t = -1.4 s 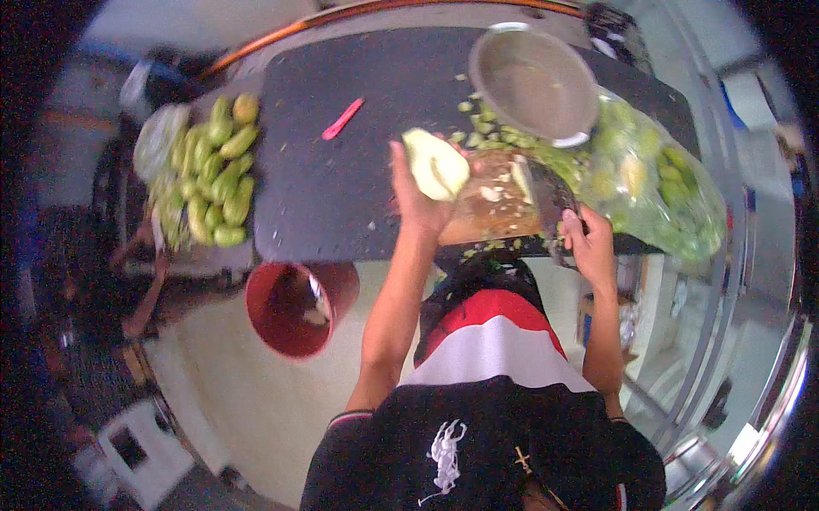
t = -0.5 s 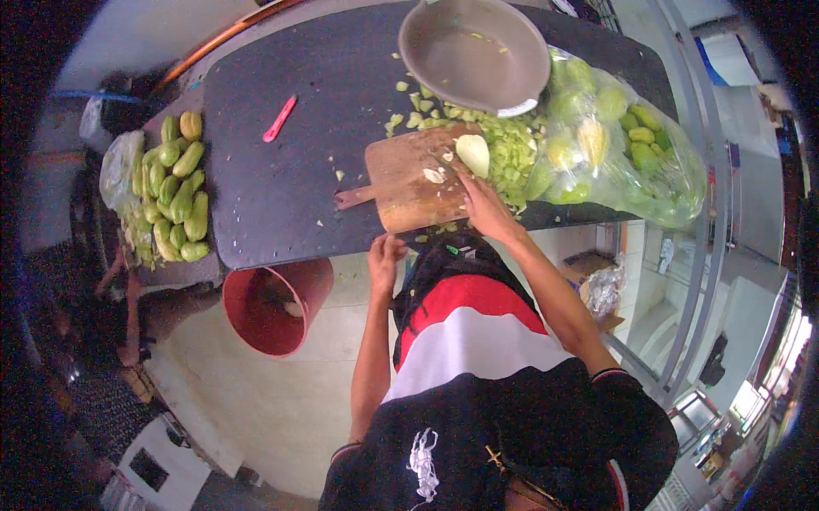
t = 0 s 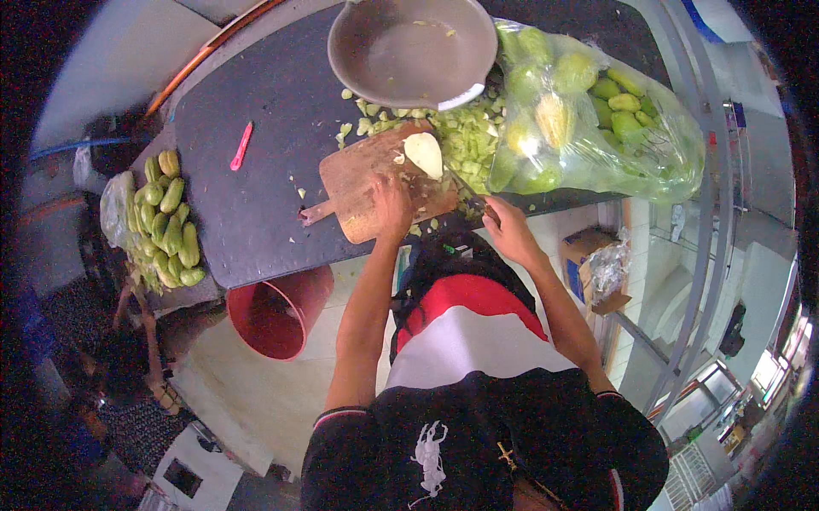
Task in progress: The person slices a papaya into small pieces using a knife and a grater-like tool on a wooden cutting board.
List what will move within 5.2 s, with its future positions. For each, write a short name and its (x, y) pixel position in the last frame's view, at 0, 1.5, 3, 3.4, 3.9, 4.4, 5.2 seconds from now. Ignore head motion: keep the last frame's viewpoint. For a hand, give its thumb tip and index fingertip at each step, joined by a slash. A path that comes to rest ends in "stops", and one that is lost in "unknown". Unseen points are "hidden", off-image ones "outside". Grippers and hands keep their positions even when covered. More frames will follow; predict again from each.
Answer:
peeled pale green fruit half: (424, 153) (437, 141) (385, 179) (354, 177) (342, 171) (328, 165) (337, 155)
cleaver with wooden handle: (471, 194) (491, 164) (458, 181) (420, 189) (399, 180) (385, 182) (389, 176)
left hand: (408, 189)/(396, 172) (434, 158)/(415, 142) (381, 172)/(389, 166) (310, 177)/(344, 141) (303, 164)/(338, 133) (292, 161)/(323, 127) (305, 144)/(338, 126)
right hand: (485, 215)/(485, 195) (505, 197)/(507, 178) (480, 203)/(481, 186) (457, 206)/(458, 187) (437, 187)/(441, 168) (419, 195)/(429, 177) (424, 193)/(431, 170)

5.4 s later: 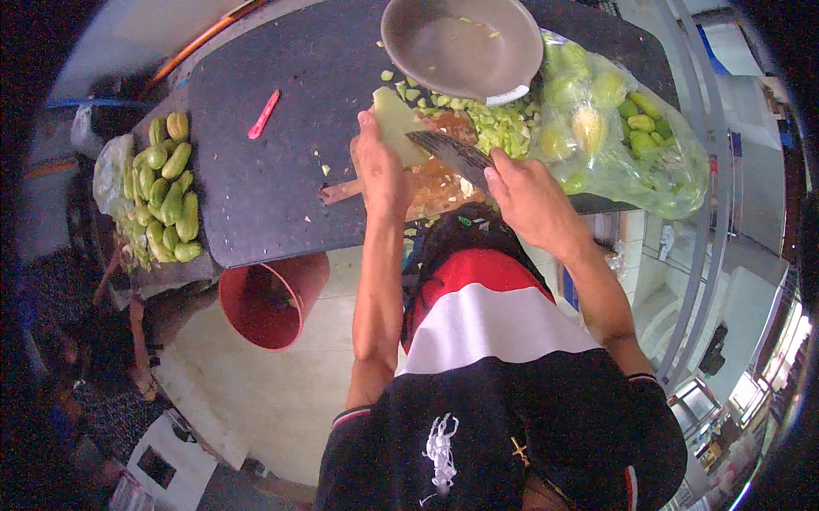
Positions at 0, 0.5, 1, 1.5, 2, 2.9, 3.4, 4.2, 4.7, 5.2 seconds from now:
cleaver with wooden handle: (458, 156) (475, 156) (473, 159) (468, 173) (467, 185) (488, 185) (494, 207) (478, 219) (495, 207) (479, 209)
left hand: (362, 112)/(393, 103) (363, 107)/(400, 94) (365, 108)/(406, 96) (361, 115)/(392, 93) (356, 123)/(387, 99) (335, 107)/(414, 100) (342, 112)/(424, 108) (351, 145)/(417, 98) (331, 127)/(401, 98) (340, 145)/(421, 105)
right hand: (490, 173)/(494, 158) (517, 177)/(519, 163) (513, 178)/(519, 168) (496, 193)/(505, 193) (492, 192)/(496, 191) (517, 209)/(522, 195) (522, 201)/(524, 210) (502, 206)/(491, 220) (521, 208)/(517, 225) (511, 203)/(509, 224)

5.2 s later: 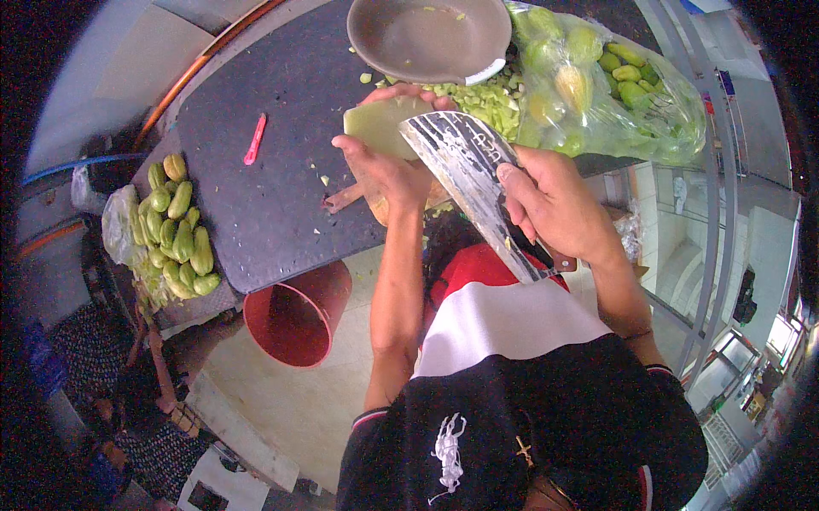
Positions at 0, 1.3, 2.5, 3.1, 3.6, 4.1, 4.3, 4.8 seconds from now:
peeled pale green fruit half: (381, 126) (394, 122) (388, 126) (397, 129) (383, 138) (390, 138) (397, 142) (391, 134)
cleaver with wooden handle: (472, 183) (460, 155) (466, 169) (459, 173) (455, 173) (465, 176) (469, 177) (472, 167)
left hand: (323, 147)/(394, 93) (341, 106)/(412, 94) (316, 128)/(395, 94) (331, 120)/(405, 99) (330, 139)/(393, 100) (319, 143)/(391, 109) (332, 138)/(402, 111) (337, 133)/(393, 108)
right hand: (502, 169)/(506, 192) (495, 171)/(505, 165) (508, 209)/(512, 191) (503, 215)/(502, 187) (502, 211)/(495, 179) (515, 209)/(509, 189) (523, 204)/(516, 184) (517, 196)/(499, 164)

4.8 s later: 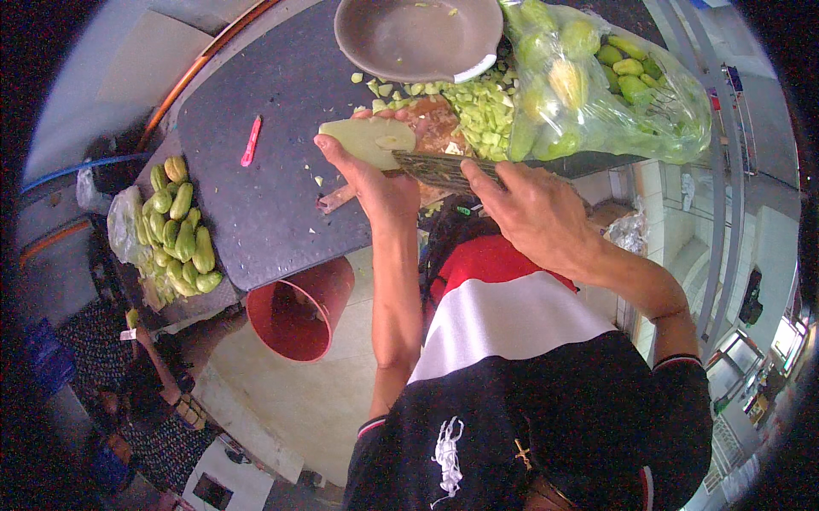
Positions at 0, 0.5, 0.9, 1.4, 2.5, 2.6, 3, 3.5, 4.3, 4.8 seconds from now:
peeled pale green fruit half: (369, 141) (370, 133) (374, 136) (377, 135) (381, 130) (379, 132) (375, 130) (379, 135) stops
cleaver with wooden handle: (450, 172) (451, 160) (444, 156) (438, 121) (470, 168) (472, 176) (468, 189) (465, 197) (459, 206) (457, 209)
left hand: (314, 143)/(371, 114) (329, 129)/(374, 113) (333, 131)/(374, 117) (327, 134)/(368, 114) (334, 114)/(390, 99) (333, 116)/(387, 102) (331, 117)/(380, 102) (340, 115)/(389, 106) (332, 133)/(377, 113) (335, 128)/(380, 111)
right hand: (497, 201)/(478, 168) (501, 183)/(472, 150) (490, 171)/(473, 148) (483, 157)/(467, 123) (492, 157)/(506, 151) (490, 166)/(503, 167) (487, 175)/(498, 197) (486, 185)/(495, 201) (475, 191)/(482, 213) (472, 190)/(475, 207)

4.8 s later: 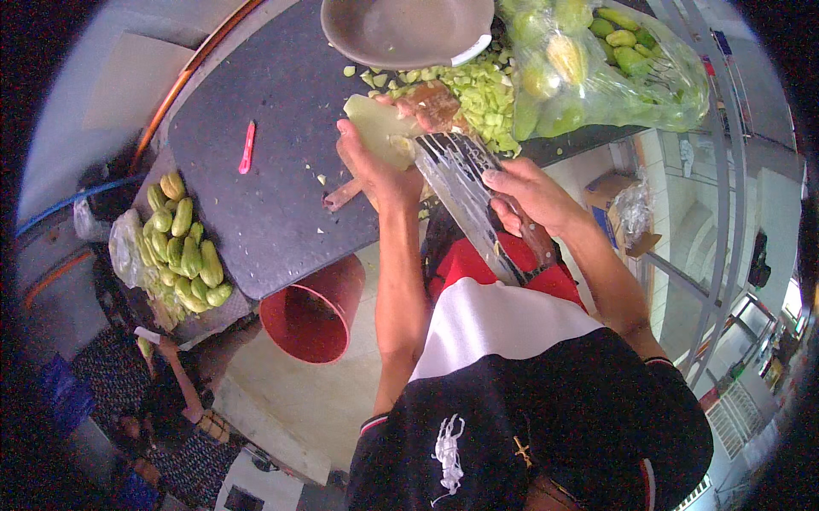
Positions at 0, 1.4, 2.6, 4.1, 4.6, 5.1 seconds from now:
peeled pale green fruit half: (383, 132) (405, 114) (426, 106) (412, 148) (420, 149) (446, 125)
cleaver with wooden handle: (472, 197) (489, 165) (519, 145) (469, 153) stops
left hand: (338, 124)/(382, 102) (365, 98)/(414, 88) (380, 90)/(429, 76) (398, 150)/(399, 148) (411, 150)/(405, 158) (437, 149)/(408, 132)
right hand: (486, 176)/(490, 193) (507, 151)/(513, 166) (541, 138)/(540, 143) (467, 176)/(466, 165) (472, 166)/(473, 161) (488, 155)/(494, 157)

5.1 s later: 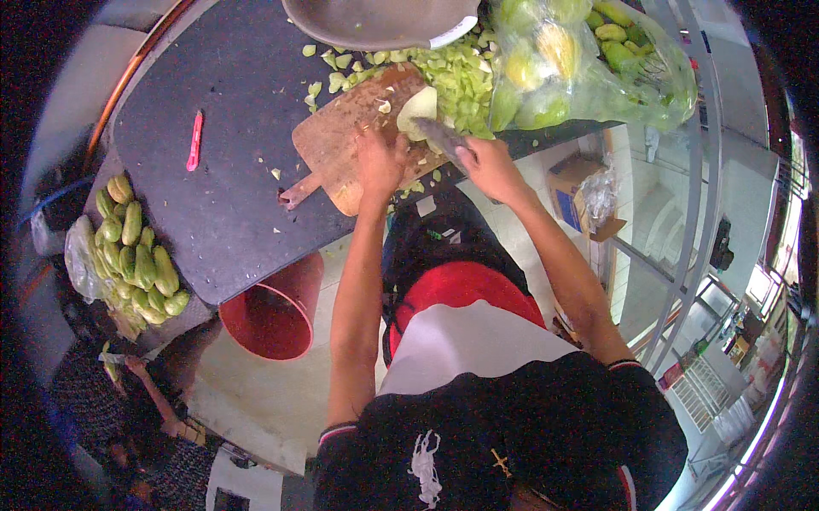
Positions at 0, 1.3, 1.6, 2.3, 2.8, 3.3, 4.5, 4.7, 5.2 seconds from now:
peeled pale green fruit half: (417, 112) (423, 121) (421, 115) (416, 120) (411, 145) (365, 171) (345, 189) (339, 197) (252, 321)
cleaver with wooden handle: (443, 141) (469, 147) (473, 136) (468, 127) (490, 125) (449, 112) (431, 137) (431, 130) (442, 141)
left hand: (405, 138)/(373, 119) (424, 153)/(410, 113) (421, 139)/(409, 121) (401, 124)/(387, 103) (418, 142)/(418, 118) (359, 166)/(363, 133) (293, 183)/(338, 162) (310, 187)/(337, 172) (261, 309)/(258, 301)
right hand: (464, 148)/(469, 149) (471, 135)/(477, 144) (476, 125)/(479, 124) (486, 127)/(490, 126) (510, 132)/(516, 134) (475, 120)/(482, 130) (464, 152)/(458, 129) (458, 143)/(461, 128) (461, 149)/(463, 141)

